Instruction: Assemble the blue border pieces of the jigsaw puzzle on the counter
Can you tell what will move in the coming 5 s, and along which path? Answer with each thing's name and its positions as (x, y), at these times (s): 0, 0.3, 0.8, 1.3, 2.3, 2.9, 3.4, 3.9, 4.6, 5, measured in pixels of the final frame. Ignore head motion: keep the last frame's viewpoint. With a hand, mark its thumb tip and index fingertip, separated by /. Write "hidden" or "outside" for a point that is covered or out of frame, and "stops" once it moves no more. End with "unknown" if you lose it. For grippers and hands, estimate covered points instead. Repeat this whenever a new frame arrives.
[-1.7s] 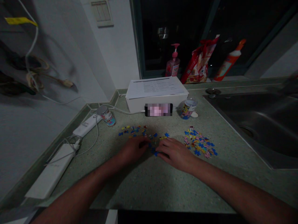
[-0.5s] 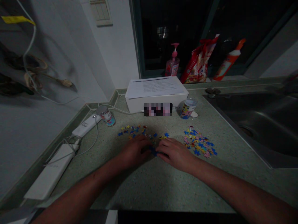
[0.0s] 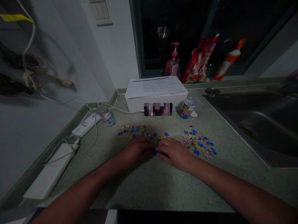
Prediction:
small blue jigsaw piece: (152, 149) hidden hidden hidden hidden hidden hidden hidden (146, 147) (146, 147)
left hand: (151, 151)/(155, 152) (152, 152)/(156, 153) (149, 150)/(151, 150) (153, 150)/(152, 151) (152, 151)/(153, 151) (153, 155)/(152, 157) (153, 156)/(153, 157) (153, 157)/(152, 158) (141, 144)/(143, 144) (143, 149)/(146, 148)

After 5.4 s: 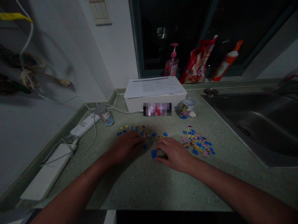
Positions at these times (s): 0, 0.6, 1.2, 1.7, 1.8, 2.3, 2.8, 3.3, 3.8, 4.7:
small blue jigsaw piece: (145, 147) (145, 146) (150, 148) (154, 151) (157, 151) (158, 153) (157, 153) (157, 153) (159, 152) (154, 150)
left hand: (141, 144)/(145, 144) (141, 148)/(146, 148) (147, 147)/(147, 146) (151, 150)/(150, 150) (150, 149)/(150, 148) (151, 156)/(153, 158) (153, 156)/(153, 158) (152, 156)/(152, 158) (153, 155)/(153, 158) (151, 148)/(152, 150)
right hand: (155, 159)/(156, 152) (158, 152)/(157, 149) (157, 150)/(153, 146) (157, 151)/(156, 152) (160, 150)/(160, 152) (161, 152)/(162, 154) (161, 153)/(162, 155) (161, 152)/(161, 154) (162, 150)/(162, 152) (155, 151)/(156, 154)

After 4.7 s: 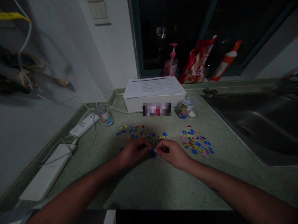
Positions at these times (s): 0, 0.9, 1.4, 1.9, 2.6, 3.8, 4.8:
left hand: (150, 148)/(151, 150) (149, 146)/(152, 147) (149, 147)/(153, 148) (149, 147)/(153, 148) (149, 148)/(153, 148) (137, 137)/(140, 137) (145, 148)/(148, 151)
right hand: (154, 151)/(156, 153) (157, 150)/(154, 151) (158, 149)/(155, 150) (158, 149)/(154, 150) (158, 150)/(155, 150) (162, 146)/(160, 148) (159, 149)/(156, 150)

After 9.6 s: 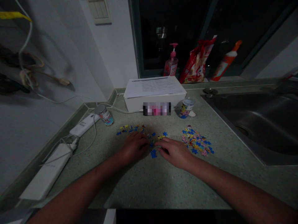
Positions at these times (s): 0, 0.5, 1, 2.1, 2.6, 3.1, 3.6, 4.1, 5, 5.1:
right hand: (160, 149)/(154, 146) (160, 149)/(154, 147) (161, 149)/(155, 146) (160, 149)/(154, 147) (160, 149)/(153, 148) (160, 148)/(154, 146) (160, 149)/(154, 148) (157, 157)/(154, 151) (156, 156)/(157, 155) (156, 157)/(157, 155)

